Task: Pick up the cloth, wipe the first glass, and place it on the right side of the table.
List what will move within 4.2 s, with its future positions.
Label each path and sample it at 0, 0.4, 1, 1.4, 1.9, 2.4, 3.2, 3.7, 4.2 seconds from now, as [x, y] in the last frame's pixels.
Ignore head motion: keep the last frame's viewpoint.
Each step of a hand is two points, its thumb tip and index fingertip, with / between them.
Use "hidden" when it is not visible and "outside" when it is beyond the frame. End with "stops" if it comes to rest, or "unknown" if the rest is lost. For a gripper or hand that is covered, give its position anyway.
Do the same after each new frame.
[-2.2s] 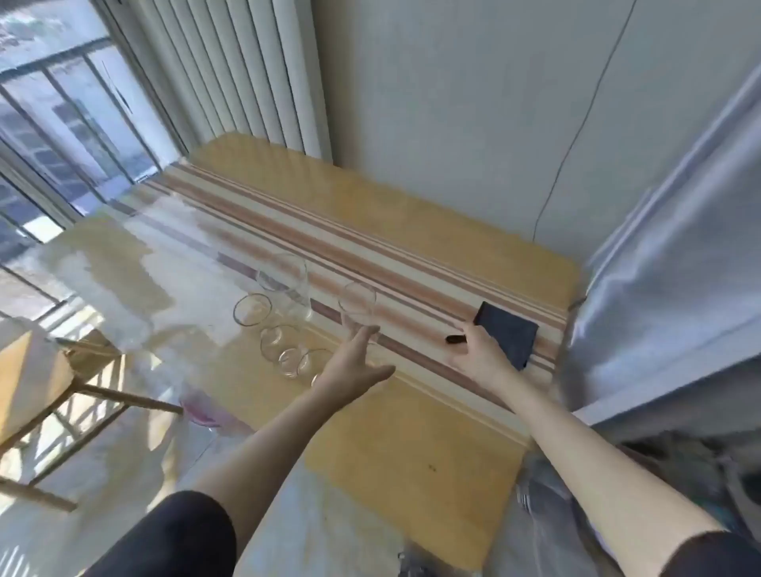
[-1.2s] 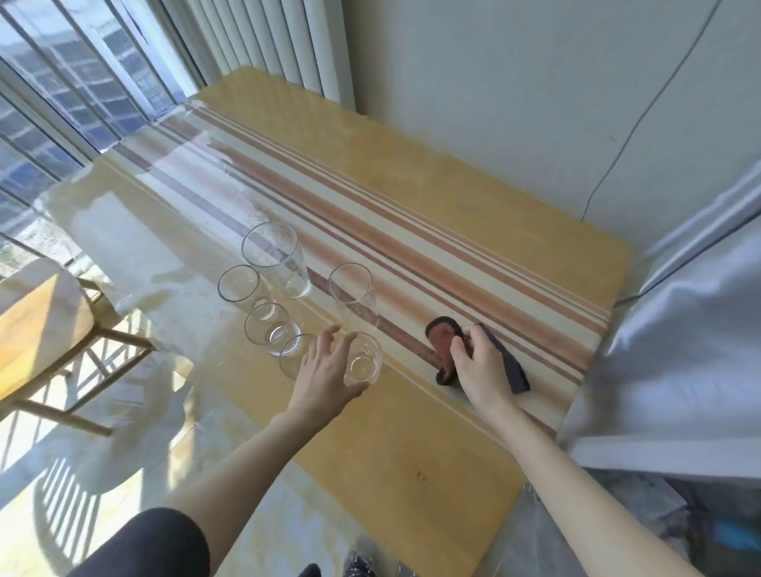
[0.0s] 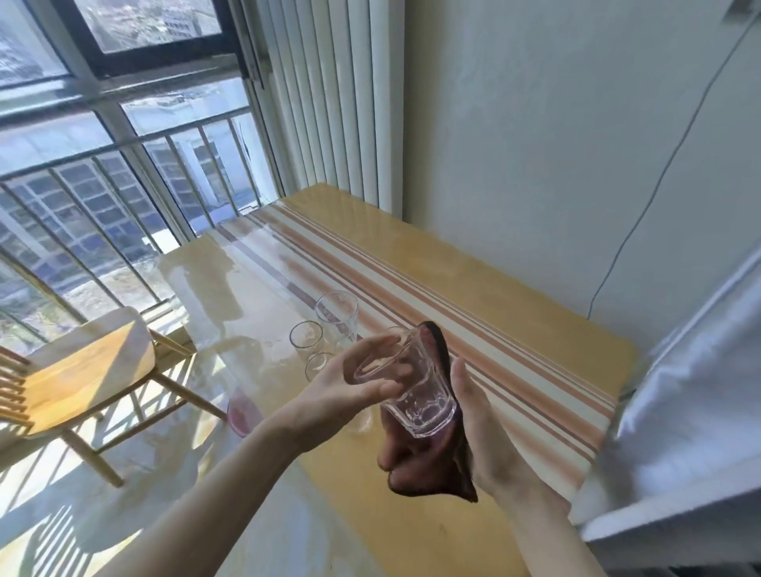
dark grey and red cloth: [433, 440] [432, 358] [415, 378] [422, 367] [432, 385] [434, 381] [449, 344] [482, 374] [477, 423]
short faceted glass: [407, 383] [393, 371] [374, 362] [378, 346] [391, 354] [389, 344] [424, 355] [441, 360] [441, 369]
left hand: [405, 391]/[402, 341] [403, 330]/[409, 348] [383, 351]/[399, 332] [387, 310]/[408, 304] [405, 397]/[420, 309] [383, 332]/[395, 292] [454, 394]/[450, 324] [460, 397]/[439, 334] [462, 370]/[448, 381]
right hand: [441, 357]/[397, 366] [409, 371]/[399, 327] [379, 384]/[388, 313] [395, 383]/[412, 309] [404, 390]/[414, 312] [401, 368]/[420, 313] [427, 342]/[438, 318] [476, 322]/[459, 341] [469, 389]/[456, 390]

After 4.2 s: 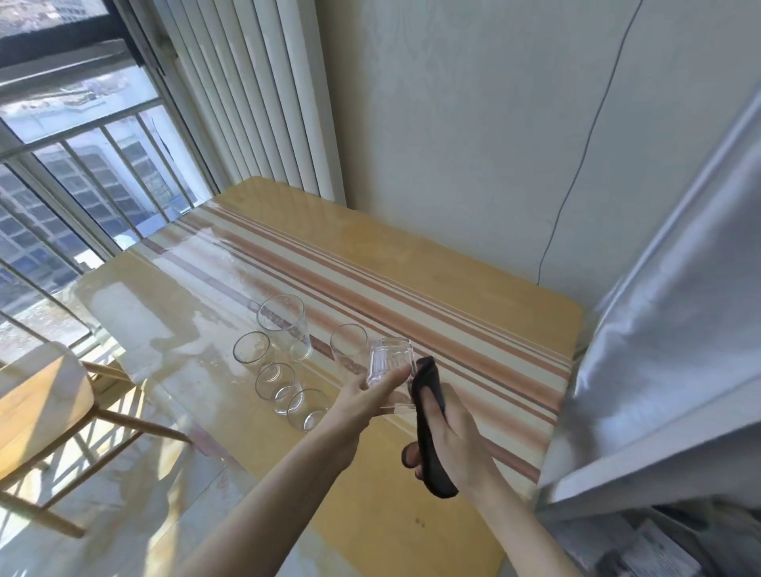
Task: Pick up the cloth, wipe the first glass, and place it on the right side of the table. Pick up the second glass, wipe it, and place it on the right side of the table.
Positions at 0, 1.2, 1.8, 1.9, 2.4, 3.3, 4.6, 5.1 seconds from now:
dark grey and red cloth: [429, 426] [515, 397] [507, 391] [498, 392] [401, 408] [360, 373] [359, 359] [376, 372]
short faceted glass: [391, 366] [467, 352] [468, 338] stops
tall clear glass: [350, 346] [350, 346] [350, 346] [350, 346] [350, 346] [310, 326] stops
left hand: [410, 368]/[401, 377] [483, 348]/[462, 321] [468, 335]/[450, 324] [450, 353]/[443, 333] [337, 379]/[319, 336] [318, 319]/[318, 295] [325, 325]/[316, 308] [322, 313]/[313, 289]
right hand: [420, 386]/[407, 388] [513, 363]/[516, 375] [500, 352]/[499, 368] [488, 350]/[486, 368] [393, 375]/[387, 380] [320, 359]/[329, 284] [340, 381]/[345, 291] [363, 377]/[361, 295]

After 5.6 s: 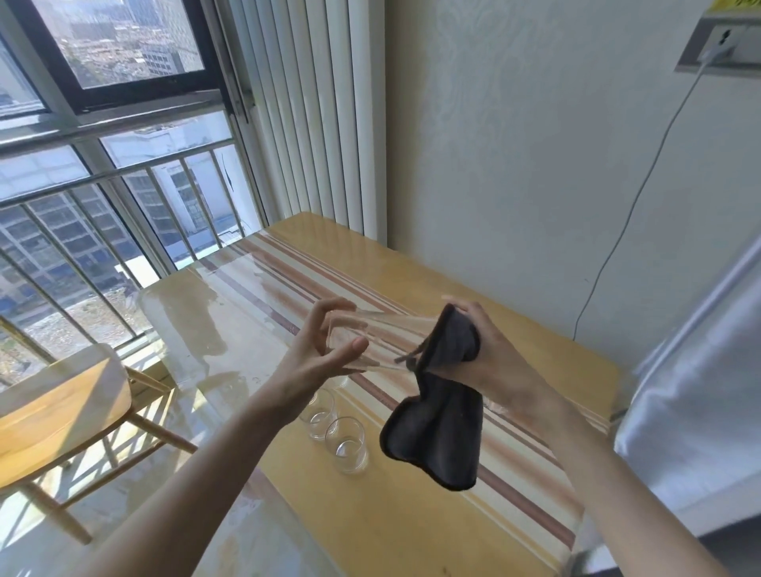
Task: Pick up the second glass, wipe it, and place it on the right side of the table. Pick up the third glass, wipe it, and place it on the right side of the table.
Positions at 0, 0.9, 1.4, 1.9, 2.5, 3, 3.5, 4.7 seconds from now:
dark grey and red cloth: [442, 404] [464, 443] [511, 434] [525, 444] [413, 455] [410, 517] [406, 484] [403, 400]
tall clear glass: [390, 340] [431, 385] [453, 376] [462, 359] stops
small clear tumbler: [346, 444] [346, 444] [346, 444] [346, 444] [346, 444] [346, 444] [342, 441] [374, 382]
left hand: [370, 338]/[361, 307] [434, 404]/[431, 356] [466, 376]/[457, 343] [478, 366]/[469, 330] [405, 417]/[400, 422] [345, 465]/[322, 429] [359, 439]/[336, 412] [389, 376]/[390, 357]
right hand: [416, 371]/[429, 306] [454, 365]/[464, 402] [497, 433]/[516, 424] [521, 421]/[532, 407] [406, 447]/[413, 423] [403, 466]/[391, 466] [411, 463]/[410, 450] [360, 432]/[393, 367]

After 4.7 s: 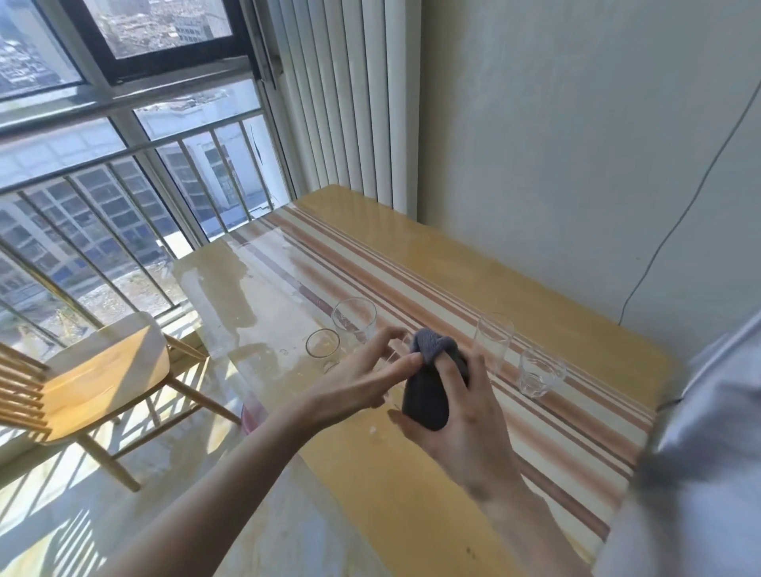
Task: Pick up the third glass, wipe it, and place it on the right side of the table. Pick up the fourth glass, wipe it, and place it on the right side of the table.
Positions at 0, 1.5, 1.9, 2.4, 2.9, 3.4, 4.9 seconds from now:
dark grey and red cloth: [432, 381] [472, 387] [487, 376] [494, 385] [496, 399] [525, 406] [414, 408]
small clear tumbler: [402, 360] [441, 363] [453, 352] [456, 356] [472, 370] [441, 361] [437, 338]
left hand: [418, 354]/[419, 335] [464, 380]/[456, 346] [470, 358]/[468, 322] [473, 384]/[466, 331] [482, 387]/[466, 340] [449, 363]/[431, 332] [357, 407]/[340, 362]
right hand: [386, 411]/[423, 345] [434, 424]/[450, 338] [441, 404]/[467, 332] [473, 383]/[466, 328] [479, 374]/[488, 374] [519, 380]/[536, 372] [413, 402]/[423, 382]

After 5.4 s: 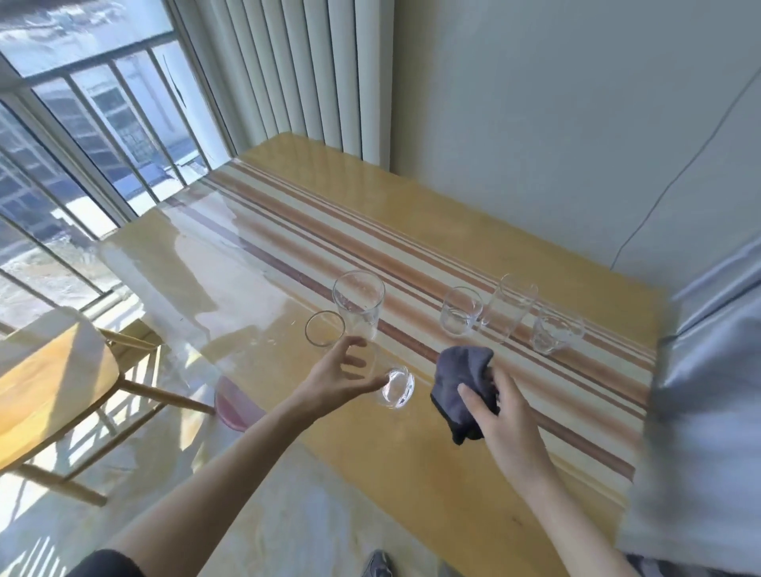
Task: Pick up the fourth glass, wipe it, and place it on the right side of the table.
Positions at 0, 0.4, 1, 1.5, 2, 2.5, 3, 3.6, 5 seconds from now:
dark grey and red cloth: [461, 390] [453, 384] [521, 383] [545, 333] [577, 366] [553, 323] [585, 360] [594, 347] [598, 360]
small clear tumbler: [383, 378] [428, 327] [472, 341] [515, 315] [526, 316] [519, 309] [533, 322] [555, 306] [549, 327]
left hand: [390, 378]/[372, 342] [442, 338]/[428, 297] [478, 385]/[500, 302] [539, 307]/[510, 286] [523, 353]/[541, 274] [540, 314]/[510, 283] [525, 365]/[536, 271] [567, 328]/[528, 279] [561, 295]/[544, 307]
right hand: [459, 387]/[463, 386] [458, 347]/[449, 305] [486, 360]/[472, 297] [507, 358]/[503, 290] [557, 327]/[508, 285] [515, 354]/[520, 291] [546, 367]/[534, 296] [555, 346]/[566, 287] [598, 311]/[593, 282]

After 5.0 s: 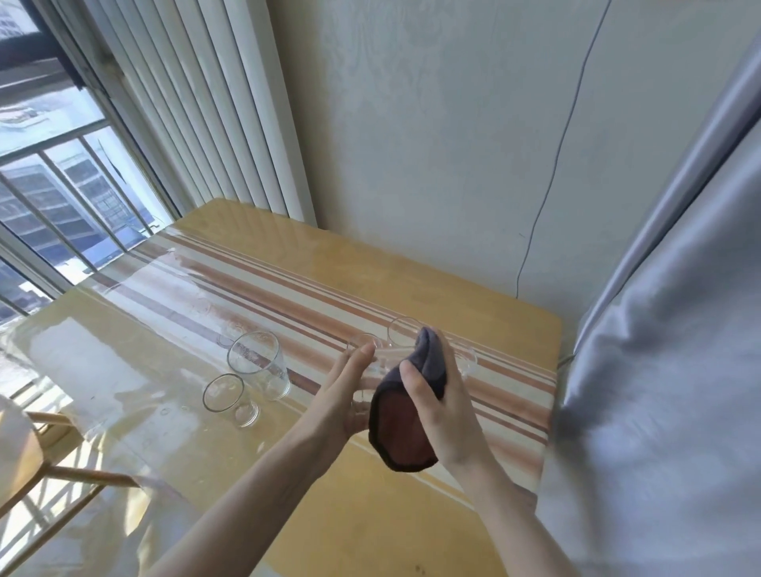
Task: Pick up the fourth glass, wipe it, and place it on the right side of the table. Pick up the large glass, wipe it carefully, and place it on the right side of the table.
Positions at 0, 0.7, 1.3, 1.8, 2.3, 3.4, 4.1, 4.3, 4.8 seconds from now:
dark grey and red cloth: [407, 404] [382, 408] [375, 407] [357, 399] [333, 405] [351, 331] [356, 326] [344, 287] [324, 296]
small clear tumbler: [378, 375] [331, 390] [339, 375] [338, 381] stops
large clear glass: [258, 364] [258, 364] [258, 364] [258, 364] [258, 357] [310, 313] [362, 291] [367, 295] [346, 283]
left hand: [380, 346]/[389, 354] [328, 378]/[310, 360] [344, 375]/[335, 348] [318, 357]/[306, 326] [277, 369]/[264, 322] [309, 300]/[322, 247] [350, 253]/[355, 278] [357, 263]/[366, 283] [339, 248]/[350, 277]
right hand: [398, 359]/[407, 330] [382, 416]/[369, 384] [361, 412]/[379, 384] [343, 399]/[361, 370] [317, 405]/[334, 374] [299, 364]/[351, 274] [339, 353]/[358, 287] [346, 283]/[343, 238] [278, 295]/[359, 217]

